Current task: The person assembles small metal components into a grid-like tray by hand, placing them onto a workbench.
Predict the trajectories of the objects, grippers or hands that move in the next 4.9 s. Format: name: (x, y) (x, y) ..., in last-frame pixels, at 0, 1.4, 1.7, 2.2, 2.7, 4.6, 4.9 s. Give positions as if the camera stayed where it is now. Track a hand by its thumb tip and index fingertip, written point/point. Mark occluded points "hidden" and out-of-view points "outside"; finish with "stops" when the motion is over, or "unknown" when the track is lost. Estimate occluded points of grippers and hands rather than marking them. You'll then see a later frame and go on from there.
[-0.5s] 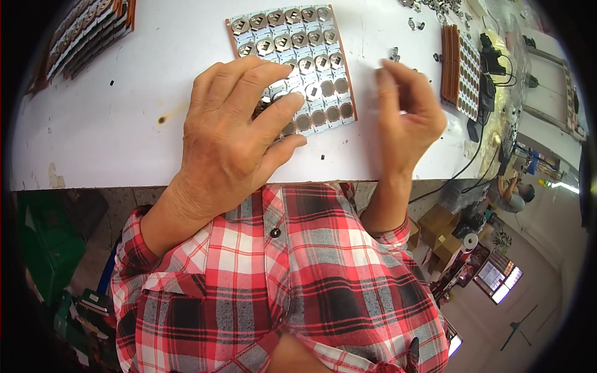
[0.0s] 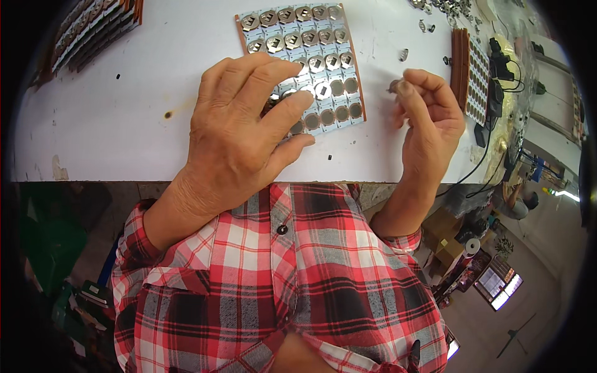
small silver metal battery clip: (395, 87) (315, 118) (326, 105) (342, 86) (344, 87) (338, 87) (338, 87)
left hand: (289, 138)/(304, 100) (295, 126)/(303, 122) (280, 109)/(287, 95) (281, 116)/(289, 97) (299, 137)/(311, 107) (297, 139)/(317, 105) (298, 138)/(318, 105)
right hand: (404, 83)/(405, 74) (338, 135)/(352, 95) (373, 108)/(384, 89) (349, 90)/(347, 80) (354, 87)/(349, 77) (367, 92)/(363, 69) (367, 92)/(357, 58)

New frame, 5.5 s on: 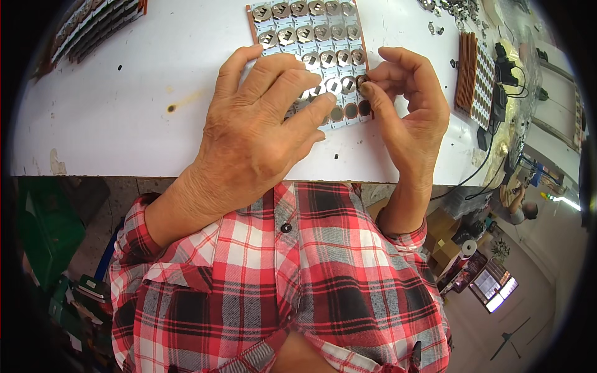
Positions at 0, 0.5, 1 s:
right hand: (368, 85)/(382, 51) (366, 90)/(374, 55) (366, 92)/(377, 63)

